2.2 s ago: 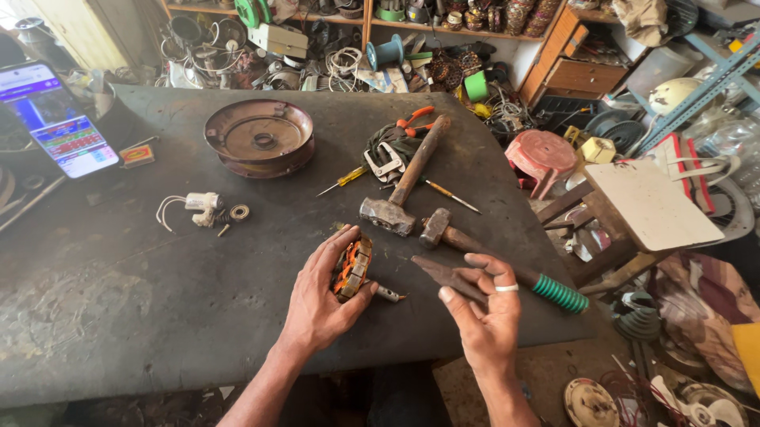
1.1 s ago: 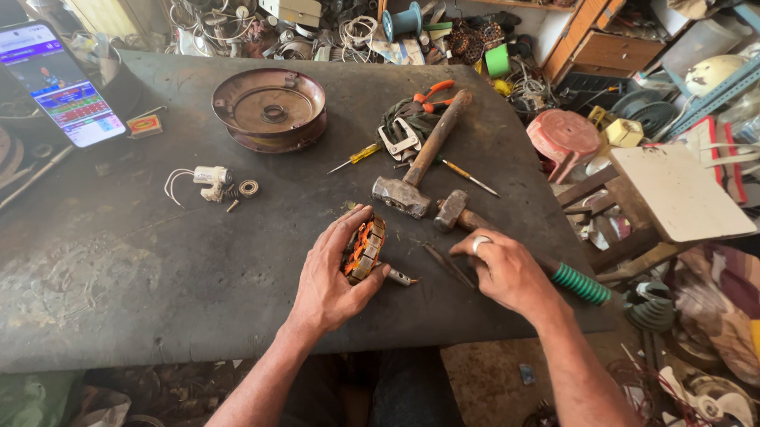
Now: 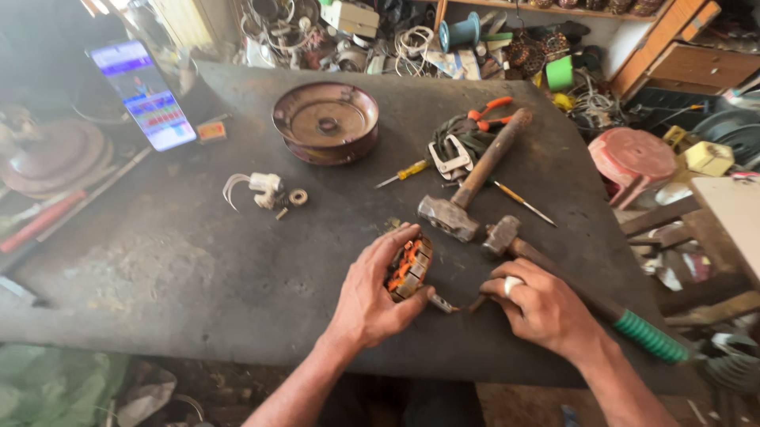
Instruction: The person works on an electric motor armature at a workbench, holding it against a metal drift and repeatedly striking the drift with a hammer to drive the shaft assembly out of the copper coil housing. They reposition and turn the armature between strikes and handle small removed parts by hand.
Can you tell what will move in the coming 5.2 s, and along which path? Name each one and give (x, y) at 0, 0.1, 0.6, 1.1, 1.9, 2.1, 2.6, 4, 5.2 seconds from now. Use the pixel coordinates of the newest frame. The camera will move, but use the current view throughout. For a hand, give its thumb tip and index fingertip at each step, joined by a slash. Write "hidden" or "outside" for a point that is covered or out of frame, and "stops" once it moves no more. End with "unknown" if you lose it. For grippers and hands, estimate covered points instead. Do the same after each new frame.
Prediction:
flat brown sandpaper strip: (477, 302) (472, 287) (417, 282) (425, 278) (418, 315) (422, 311) (422, 311) (428, 298) (437, 264)
left hand: (427, 295)/(412, 229) (426, 292)/(414, 228) (413, 291)/(415, 228) (411, 288)/(415, 228) (417, 279)/(418, 225) (415, 282)/(416, 227) stops
right hand: (498, 298)/(484, 285) (486, 289)/(476, 278) (434, 284)/(420, 265) (434, 283)/(422, 265) (448, 270)/(426, 259) (439, 281)/(423, 268) (437, 292)/(425, 277) (446, 276)/(430, 268) (442, 266)/(427, 255)

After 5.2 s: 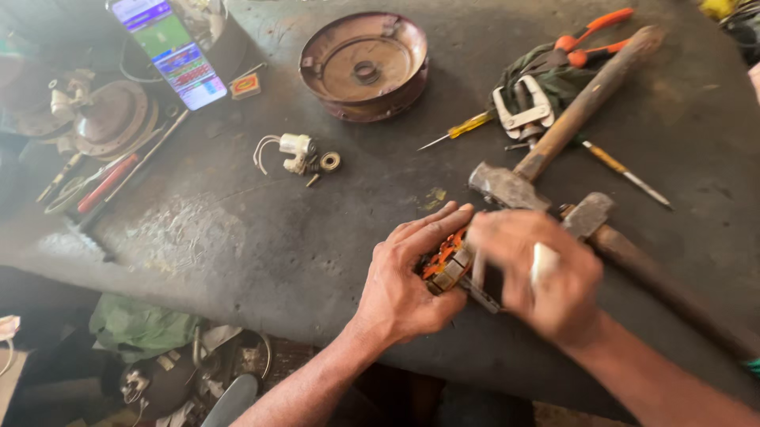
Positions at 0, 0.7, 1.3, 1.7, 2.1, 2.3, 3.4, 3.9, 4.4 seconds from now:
flat brown sandpaper strip: (477, 270) (452, 329) (459, 323) (473, 292) (464, 312) (483, 253) (470, 292) (454, 337) (475, 271)
right hand: (484, 273)/(464, 258) (486, 275)/(459, 265) (496, 281)/(470, 272) (503, 259)/(479, 254) (486, 267)/(463, 256) (486, 250)/(467, 244) (493, 268)/(470, 256) (489, 274)/(463, 267) (483, 277)/(456, 264)

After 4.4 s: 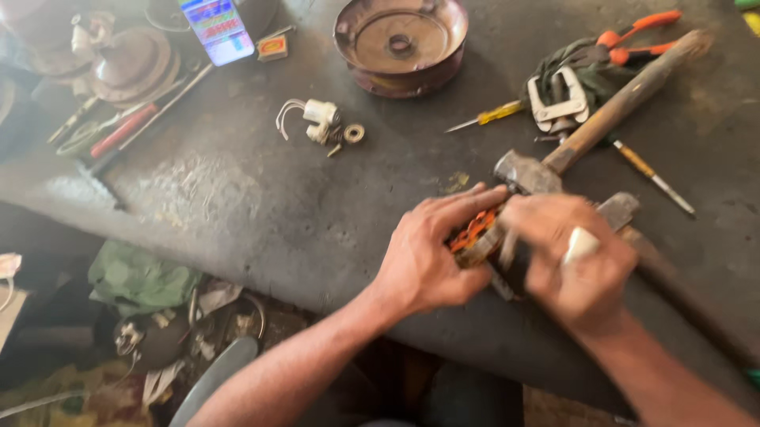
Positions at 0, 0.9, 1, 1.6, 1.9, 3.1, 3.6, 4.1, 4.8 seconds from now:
motor armature with copper coils and shaft: (476, 238) (480, 237) (477, 235) (490, 237) (480, 244) (452, 256) (452, 254) (466, 262) (475, 253)
flat brown sandpaper strip: (508, 248) (506, 266) (478, 312) (534, 256) (526, 260) (436, 306) (427, 326) hidden hidden
left hand: (484, 272)/(498, 194) (486, 266)/(499, 191) (488, 267)/(499, 189) (489, 271)/(500, 192) (480, 281)/(491, 200) (467, 284)/(483, 215) (457, 289)/(482, 216) (471, 263)/(477, 212) (478, 257)/(489, 204)
right hand: (515, 254)/(488, 239) (503, 285)/(481, 274) (509, 274)/(488, 261) (559, 235)/(535, 228) (545, 250)/(530, 241) (462, 291)/(448, 287) (473, 296)/(450, 283) (485, 285)/(466, 278) (493, 278)/(480, 266)

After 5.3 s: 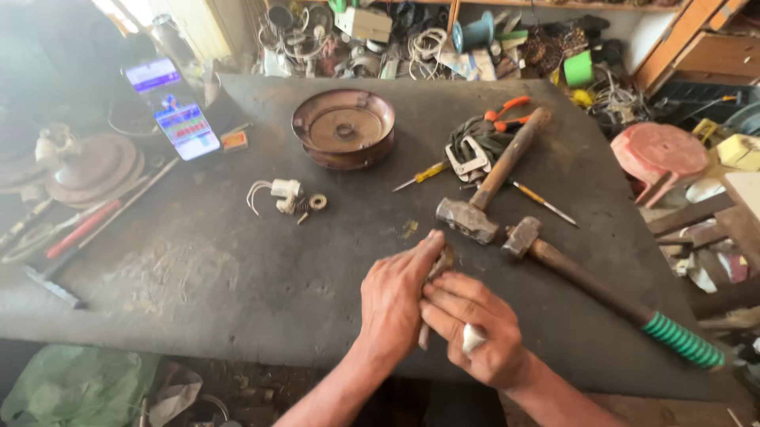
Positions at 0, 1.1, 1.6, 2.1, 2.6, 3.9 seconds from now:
flat brown sandpaper strip: (424, 332) (423, 332) (448, 284) (425, 324) (446, 290) hidden
right hand: (455, 288)/(435, 277) (465, 282)/(450, 269) (455, 292)/(441, 277) (445, 285)/(439, 273) (452, 291)/(445, 281) (466, 294)/(449, 289)

